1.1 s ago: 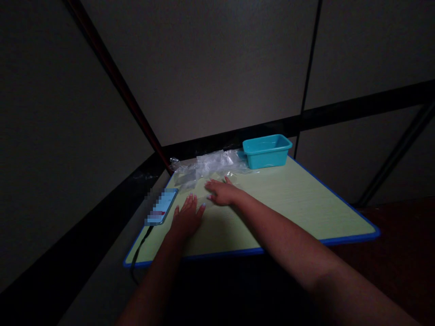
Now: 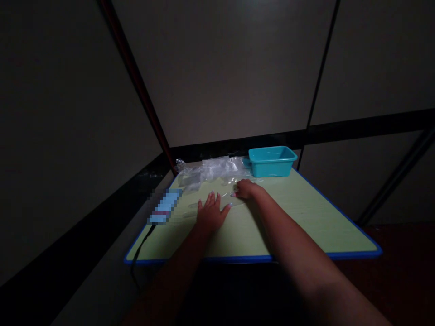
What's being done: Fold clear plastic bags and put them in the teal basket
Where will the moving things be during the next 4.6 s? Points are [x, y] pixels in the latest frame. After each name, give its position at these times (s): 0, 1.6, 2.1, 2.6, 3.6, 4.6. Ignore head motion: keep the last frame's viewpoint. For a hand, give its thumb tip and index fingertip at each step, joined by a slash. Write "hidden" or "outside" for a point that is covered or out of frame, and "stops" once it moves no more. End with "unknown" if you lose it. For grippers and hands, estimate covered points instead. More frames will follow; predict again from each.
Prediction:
clear plastic bag: [225, 196] hidden hidden hidden [223, 192] [212, 200]

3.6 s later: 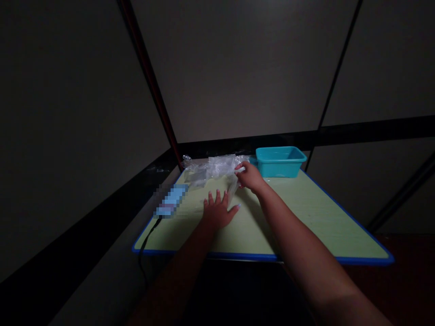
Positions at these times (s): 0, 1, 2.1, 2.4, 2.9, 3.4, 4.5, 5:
clear plastic bag: [232, 188] [226, 195] [228, 200] [226, 198] [222, 197] [219, 200] stops
left hand: [239, 206]/[226, 192] [243, 209]/[232, 193] [220, 190]/[223, 185] [218, 188]/[220, 187] [213, 186]/[216, 186] [211, 190]/[210, 195] [206, 194]/[204, 198] [206, 193]/[203, 200]
right hand: [235, 173]/[235, 169] [219, 176]/[221, 175] [215, 181]/[217, 181] [219, 174]/[214, 181] [228, 179]/[228, 180] [225, 192]/[222, 192] [224, 196]/[221, 192] [223, 197]/[221, 193]

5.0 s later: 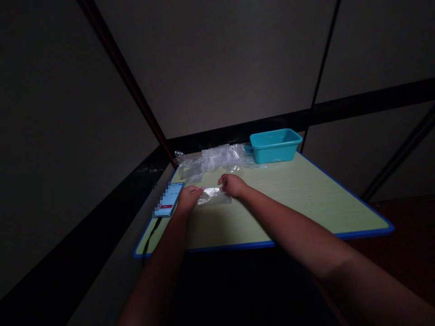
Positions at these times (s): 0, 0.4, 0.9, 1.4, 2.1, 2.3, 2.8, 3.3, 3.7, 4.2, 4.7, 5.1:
left hand: [204, 188]/[201, 195] [203, 190]/[200, 194] [202, 193]/[201, 193] [201, 188]/[200, 186] [213, 203]/[211, 191] [214, 204]/[213, 192] stops
right hand: [222, 190]/[219, 185] [221, 189]/[220, 183] [209, 203]/[204, 188] [209, 205]/[205, 189] [213, 204]/[208, 190] [218, 196]/[213, 183] [230, 206]/[219, 186] unknown

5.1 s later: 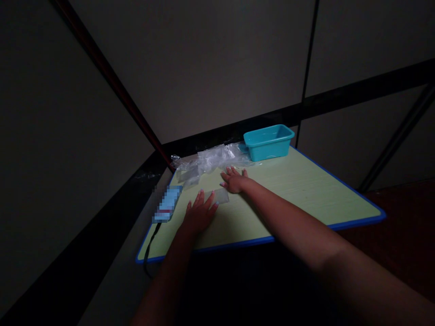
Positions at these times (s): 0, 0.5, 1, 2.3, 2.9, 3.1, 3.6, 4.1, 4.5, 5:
right hand: [222, 185]/[222, 173] [226, 204]/[220, 176] [225, 206]/[218, 178] [216, 191]/[214, 177] [221, 187]/[219, 175] [219, 188]/[219, 174] [221, 203]/[217, 178] [222, 200]/[220, 178] [218, 193]/[217, 175] [222, 185]/[221, 180]

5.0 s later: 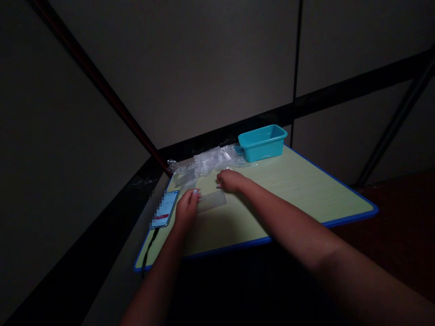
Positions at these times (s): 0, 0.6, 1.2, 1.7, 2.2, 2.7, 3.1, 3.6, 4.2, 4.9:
left hand: [196, 191]/[200, 190] [190, 183]/[195, 187] [202, 188]/[205, 193] [196, 186]/[196, 195] stops
right hand: [218, 187]/[218, 182] [221, 190]/[224, 187] [225, 187]/[228, 185] [225, 189]/[228, 187] [225, 192]/[227, 188] [226, 191]/[227, 189] [226, 187]/[227, 185] [226, 181]/[227, 178] [222, 188]/[218, 184] [214, 195]/[214, 193]

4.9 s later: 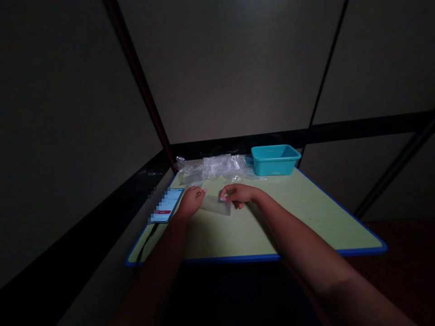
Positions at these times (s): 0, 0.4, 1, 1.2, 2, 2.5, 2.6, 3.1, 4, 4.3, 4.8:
clear plastic bag: [216, 206] [211, 206] [214, 198] [213, 193] [213, 197] [217, 205] [217, 205] [218, 199] [221, 198] [217, 201] [215, 201]
left hand: [205, 190]/[205, 198] [205, 189]/[205, 196] [221, 203]/[216, 180] [218, 196]/[217, 187] [216, 198]/[217, 197] [219, 206]/[220, 207] [217, 202]/[218, 203] [206, 191]/[204, 189] [217, 200]/[218, 193] [214, 192]/[217, 193] [209, 188]/[215, 191]
right hand: [221, 201]/[220, 199] [220, 209]/[216, 208] [225, 197]/[214, 191] [226, 195]/[213, 187] [220, 184]/[221, 184] [217, 188]/[222, 191] [220, 186]/[225, 190] [229, 188]/[231, 189] [232, 202]/[227, 194] [225, 206]/[223, 198] [222, 203]/[219, 202]

